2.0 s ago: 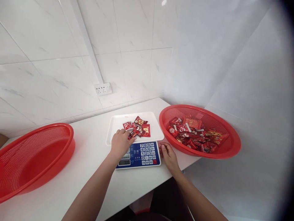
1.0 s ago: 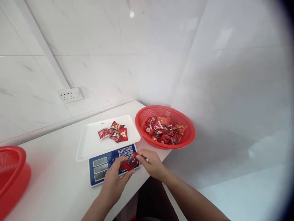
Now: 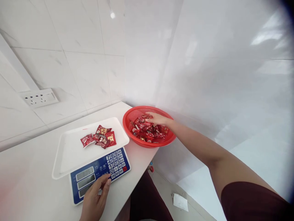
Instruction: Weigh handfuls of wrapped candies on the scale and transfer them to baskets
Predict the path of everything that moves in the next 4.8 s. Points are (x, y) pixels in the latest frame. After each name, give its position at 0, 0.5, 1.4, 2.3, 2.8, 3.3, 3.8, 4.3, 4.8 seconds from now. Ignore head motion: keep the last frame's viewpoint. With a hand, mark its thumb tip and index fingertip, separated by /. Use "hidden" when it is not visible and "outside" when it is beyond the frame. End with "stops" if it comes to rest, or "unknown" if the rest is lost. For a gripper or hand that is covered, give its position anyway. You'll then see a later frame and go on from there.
left hand: (109, 182)/(109, 176) (110, 182)/(111, 179) (109, 181)/(112, 180) (108, 184)/(111, 182) (115, 189)/(117, 188) (115, 190)/(117, 188) (114, 188)/(116, 186) (76, 158)/(80, 157) (85, 155)/(86, 152)
right hand: (148, 122)/(145, 117) (155, 141)/(150, 135) (135, 137)/(130, 134) (105, 139)/(103, 139) (131, 151)/(136, 160) (129, 152)/(131, 160) (129, 152)/(129, 158) stops

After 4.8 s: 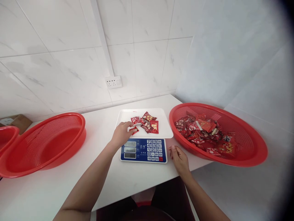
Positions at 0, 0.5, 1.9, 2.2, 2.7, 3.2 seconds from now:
small red square candy: (134, 130) hidden (65, 135) (65, 135) (65, 135) hidden
red and white candy packet: (136, 121) (138, 121) (70, 130) (70, 130) (70, 130) hidden
left hand: (133, 129)/(134, 127) (142, 130)/(140, 117) (89, 127)/(85, 134) (127, 126)/(125, 119) (145, 128)/(144, 124) (104, 120)/(101, 117)

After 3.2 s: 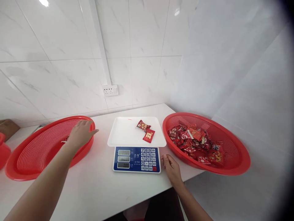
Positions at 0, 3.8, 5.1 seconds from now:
left hand: (99, 128)/(96, 124) (119, 139)/(119, 129) (115, 136)/(116, 128)
right hand: (164, 155)/(161, 161) (191, 124)/(193, 121) (159, 128)/(156, 121)

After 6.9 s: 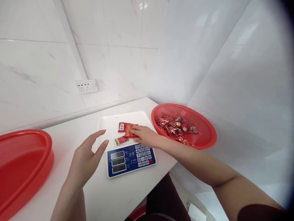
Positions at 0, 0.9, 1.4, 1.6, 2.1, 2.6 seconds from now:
small dark wrapped candy: hidden hidden (185, 127) (177, 117) (130, 129) (128, 133)
right hand: (133, 140)/(129, 133) (186, 131)/(181, 126) (180, 130)/(186, 130) (172, 118)/(171, 119) (126, 125)/(126, 125) (132, 123)/(129, 115)

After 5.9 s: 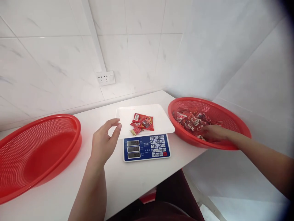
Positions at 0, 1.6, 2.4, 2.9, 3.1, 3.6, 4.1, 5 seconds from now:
pink and gold candy: (136, 131) (136, 131) (129, 125) (84, 141) (64, 148) stops
left hand: (120, 126)/(119, 121) (128, 132)/(127, 126) (130, 126)/(132, 124) (91, 124)/(87, 125) (130, 121)/(127, 120) (141, 113)/(139, 109) (138, 113)/(135, 112) (152, 122)/(148, 116)

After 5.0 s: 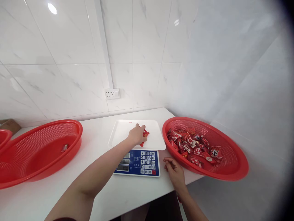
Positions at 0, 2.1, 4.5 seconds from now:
right hand: (166, 161)/(164, 160) (192, 140)/(188, 130) (176, 146)/(175, 132)

